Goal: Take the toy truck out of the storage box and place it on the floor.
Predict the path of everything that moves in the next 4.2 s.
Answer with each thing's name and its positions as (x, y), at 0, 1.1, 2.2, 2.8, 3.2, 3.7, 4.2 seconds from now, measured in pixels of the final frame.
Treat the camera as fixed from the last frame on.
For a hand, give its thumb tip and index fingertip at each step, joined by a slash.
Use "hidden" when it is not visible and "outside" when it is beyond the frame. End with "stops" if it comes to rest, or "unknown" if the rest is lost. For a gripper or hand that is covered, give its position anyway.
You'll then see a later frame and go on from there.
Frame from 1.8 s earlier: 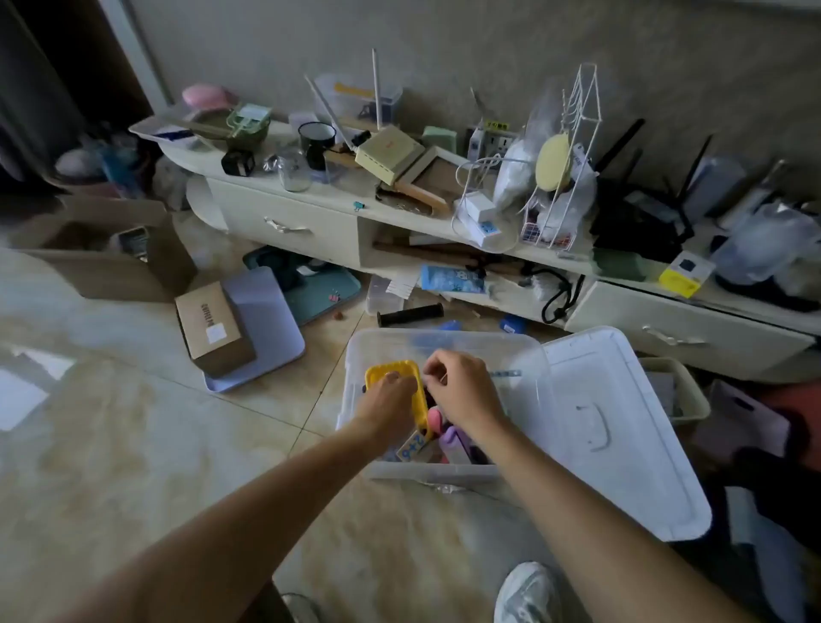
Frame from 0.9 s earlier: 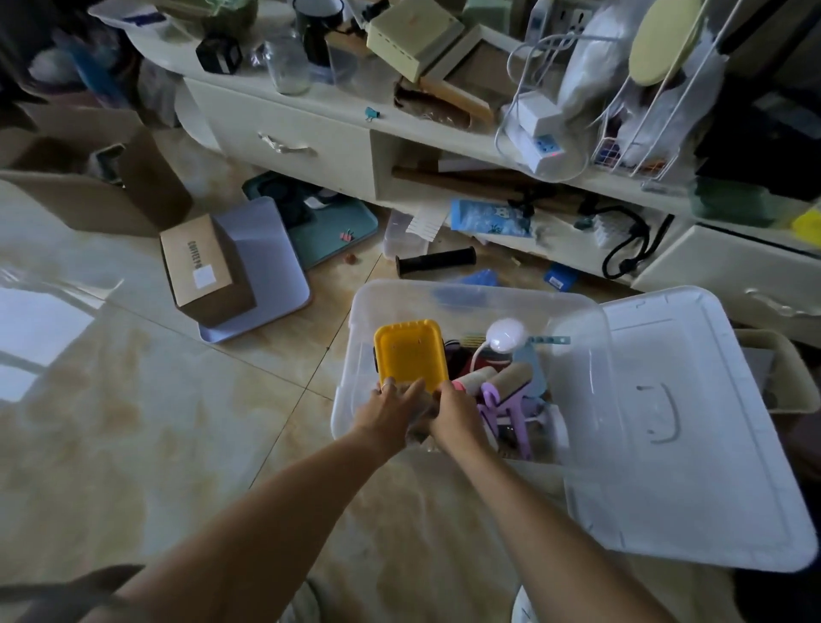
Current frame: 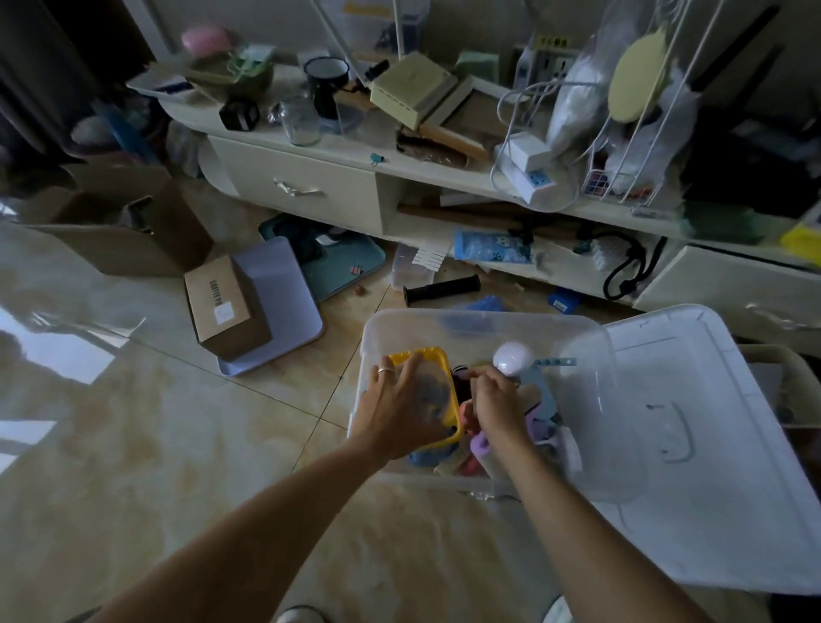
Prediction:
small round lidded container: (430, 389) (309, 398) (309, 427) (302, 421) (309, 423) (311, 411) (311, 411)
small 2+6 card: hidden (410, 402) (350, 374) (310, 431) (317, 429) (320, 413) hidden
left hand: (455, 426)/(422, 355) (329, 421)/(298, 367) (272, 434)/(277, 433) (295, 433)/(296, 435) (311, 436)/(290, 422) (315, 420)/(293, 412) (271, 367)/(276, 359)
right hand: (482, 375)/(462, 378) (403, 398)/(398, 394) (347, 376)/(342, 372) (307, 431)/(309, 428) (312, 444)/(316, 426) (314, 425)/(329, 401) (290, 395)/(285, 377)

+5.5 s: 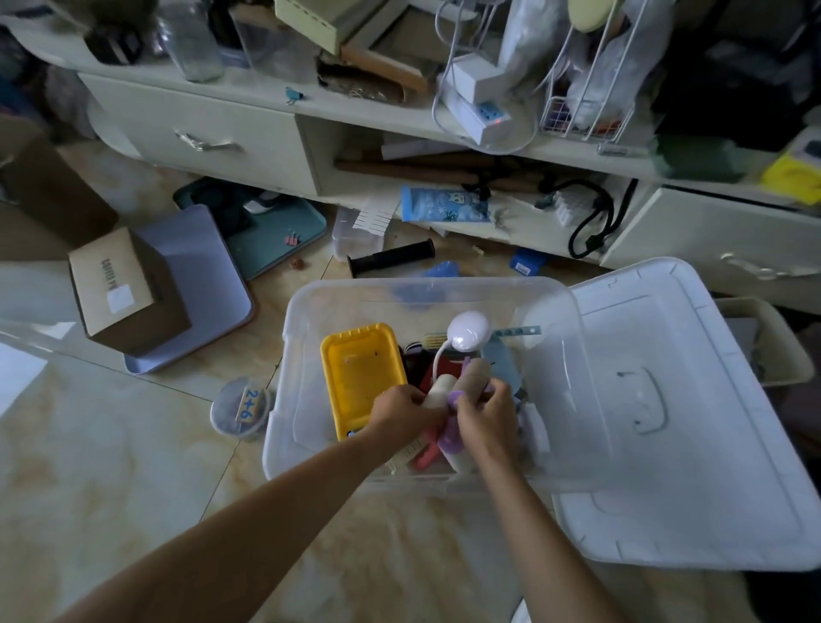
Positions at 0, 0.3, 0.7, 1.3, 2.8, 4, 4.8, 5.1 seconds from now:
pink lint roller: (436, 401) (439, 392) (441, 399) (442, 415) (396, 440) (366, 477) hidden hidden
purple lint roller with brown roll: (468, 387) (469, 387) (469, 367) (456, 325) (382, 337) (324, 359) (328, 517) (342, 545)
purple lint roller with white roll: (455, 450) (455, 450) (455, 450) (455, 450) (462, 324) (408, 349) (402, 546) (411, 550)
left hand: (447, 404)/(433, 418) (447, 390)/(434, 395) (446, 372)/(455, 385) (465, 353)/(470, 367) (412, 356)/(401, 337) (389, 433)/(390, 412) outside/(373, 582) outside/(379, 613)
right hand: (461, 396)/(484, 383) (464, 405)/(487, 399) (468, 388)/(470, 393) (445, 367)/(449, 368) (447, 340)/(451, 352) (384, 387)/(395, 381) (367, 607)/(382, 584) (392, 599)/(398, 600)

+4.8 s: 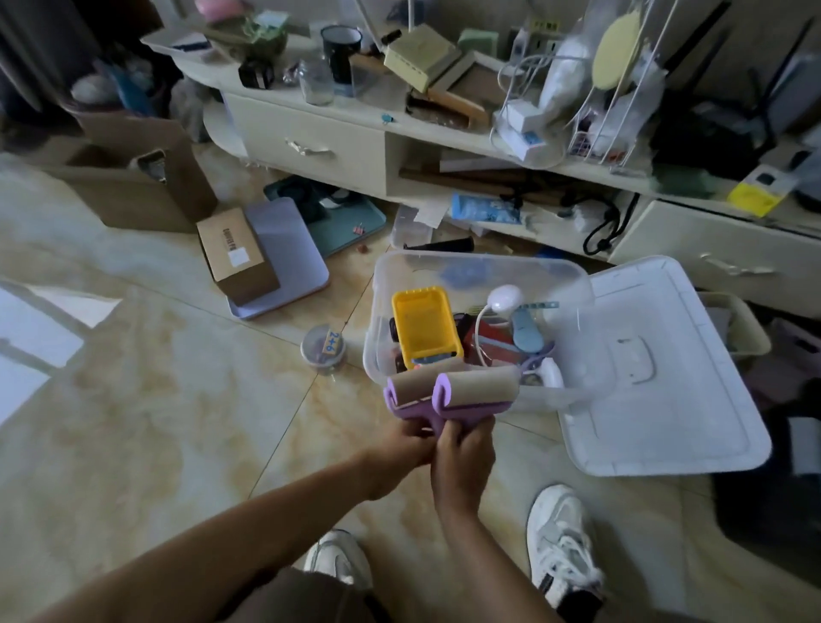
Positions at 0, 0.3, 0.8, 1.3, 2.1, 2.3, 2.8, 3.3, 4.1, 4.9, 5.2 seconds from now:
pink lint roller: hidden hidden (439, 473) (449, 446) stops
purple lint roller with brown roll: (416, 392) (410, 434) (412, 448) (410, 440) (404, 434) (397, 433) stops
purple lint roller with white roll: (475, 394) (463, 438) (461, 450) (493, 450) stops
light blue correction tape: (526, 331) (526, 331) (526, 331) (526, 331) (526, 331) (526, 331) (526, 331) (526, 331) (522, 330) (440, 297) (310, 296)
left hand: (442, 448)/(446, 434) (434, 482)/(438, 477) (434, 485)/(438, 473) (431, 467)/(424, 467) (438, 473)/(437, 475) (440, 436)/(446, 453) (450, 356)/(446, 332) (459, 367)/(457, 343) (457, 363)/(453, 341) (426, 288)/(424, 286) (299, 305)/(301, 305)
right hand: (454, 423)/(459, 421) (449, 465)/(453, 466) (450, 466)/(454, 475) (480, 464)/(489, 480) (466, 453)/(478, 457) (465, 425)/(460, 431) (478, 343)/(479, 341) (505, 351)/(506, 326) (505, 346)/(533, 327) (450, 288)/(450, 284) (425, 300)/(418, 305)

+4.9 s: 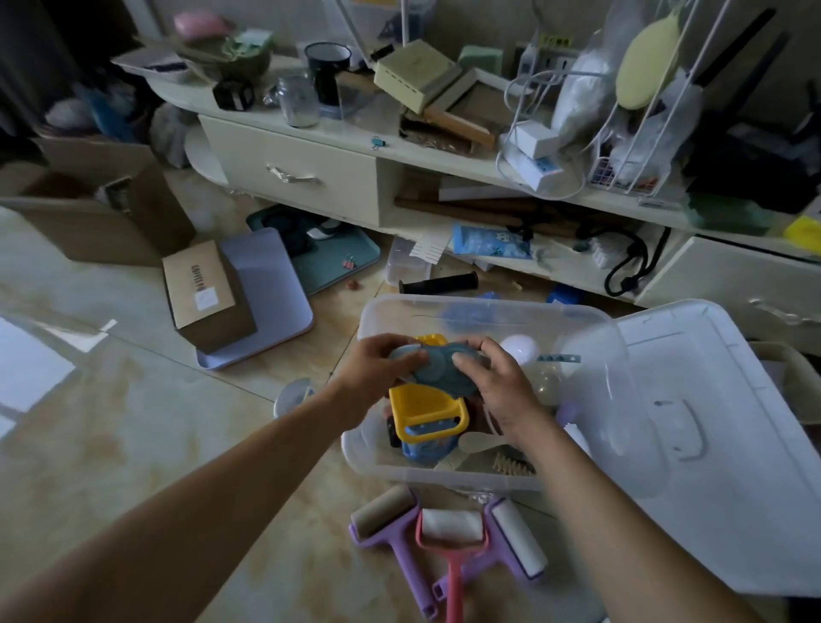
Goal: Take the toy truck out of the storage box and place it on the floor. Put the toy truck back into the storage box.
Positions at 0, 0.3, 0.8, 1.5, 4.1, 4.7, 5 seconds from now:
yellow and blue toy truck: (427, 411) (427, 411) (427, 411) (427, 411) (217, 478) (198, 464) (198, 464)
light blue correction tape: (440, 366) (283, 353) (291, 398) (289, 406) stops
left hand: (423, 351)/(420, 347) (269, 362)/(272, 361) (276, 403)/(273, 404) (307, 339)/(303, 327) (226, 391)/(200, 380) (429, 414)/(427, 401) (420, 470)/(414, 448)
right hand: (453, 352)/(452, 344) (422, 360)/(413, 365) (403, 388)/(392, 398) (469, 382)/(473, 372) (446, 386)/(437, 394) (459, 413)/(453, 425) (473, 458)/(465, 447)

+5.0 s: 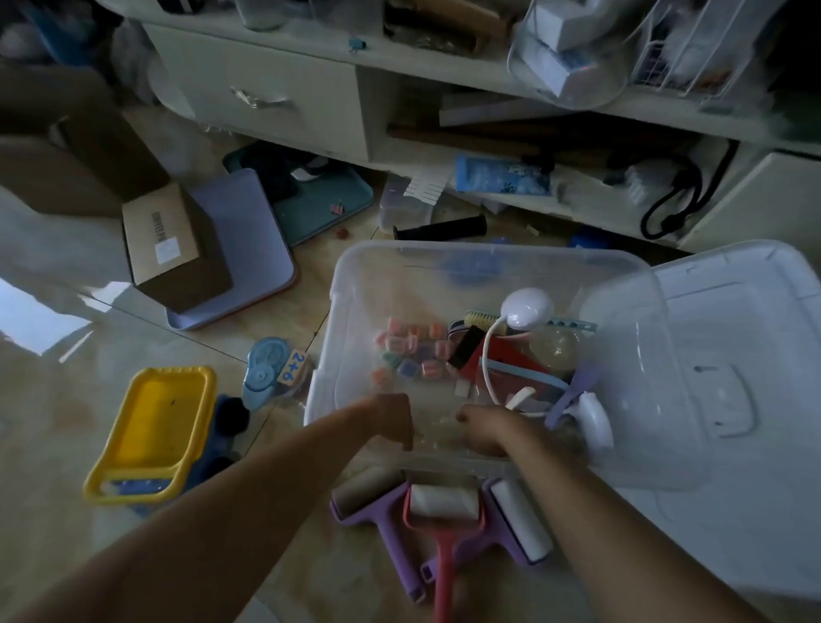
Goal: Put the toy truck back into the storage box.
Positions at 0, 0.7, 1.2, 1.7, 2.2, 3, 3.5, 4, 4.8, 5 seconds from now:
small clear round cup: (554, 347) (554, 347) (552, 347) (546, 345) (569, 356) (412, 370) (413, 360) (417, 359) (420, 370) (417, 367)
left hand: (407, 444)/(403, 418) (428, 408)/(432, 342) (464, 378)/(462, 375) (460, 385)/(466, 384) (451, 359)/(456, 373) (373, 352)/(379, 328) (392, 325)/(385, 322) (385, 328)/(393, 340) (388, 345)/(393, 339) (392, 340)/(390, 327)
right hand: (468, 432)/(461, 418) (476, 407)/(475, 411) (559, 368)/(553, 349) (528, 348)/(577, 327) (552, 346)/(582, 308) (440, 338)/(457, 333) (431, 424)/(407, 377) (437, 416)/(448, 410) (448, 352)/(450, 354) (423, 423)/(418, 399)

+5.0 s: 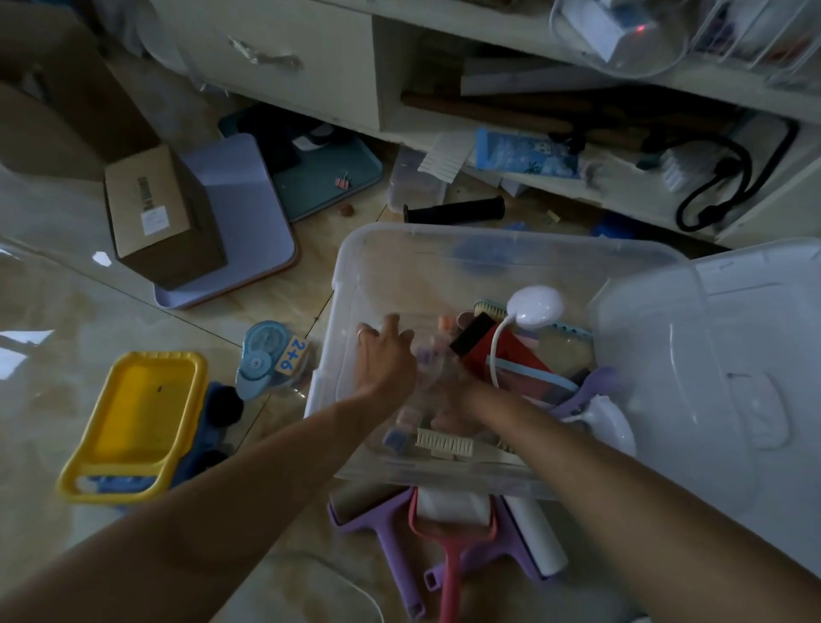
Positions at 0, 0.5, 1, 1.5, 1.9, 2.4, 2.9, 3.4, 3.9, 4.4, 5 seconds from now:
small clear round cup: (428, 360) (431, 340) (433, 358) (429, 350) (426, 353) (423, 314) (427, 308) (424, 327) (425, 333) (420, 341) (424, 343)
left hand: (403, 330)/(401, 315) (400, 311)/(400, 304) (399, 327)/(400, 325) (397, 330)/(398, 328) (399, 331)/(405, 324) (381, 303)/(392, 297) (386, 294)/(397, 286) (386, 310)/(397, 303) (390, 319)/(399, 316) (382, 328)/(393, 319) (386, 331)/(398, 321)
right hand: (433, 420)/(427, 394) (418, 423)/(414, 415) (450, 424)/(445, 417) (441, 423)/(444, 421) (413, 338)/(422, 333) (445, 363)/(446, 377) (385, 405)/(390, 366) (423, 400)/(421, 398) (460, 301)/(465, 314) (402, 419)/(405, 408) (435, 310)/(437, 301)

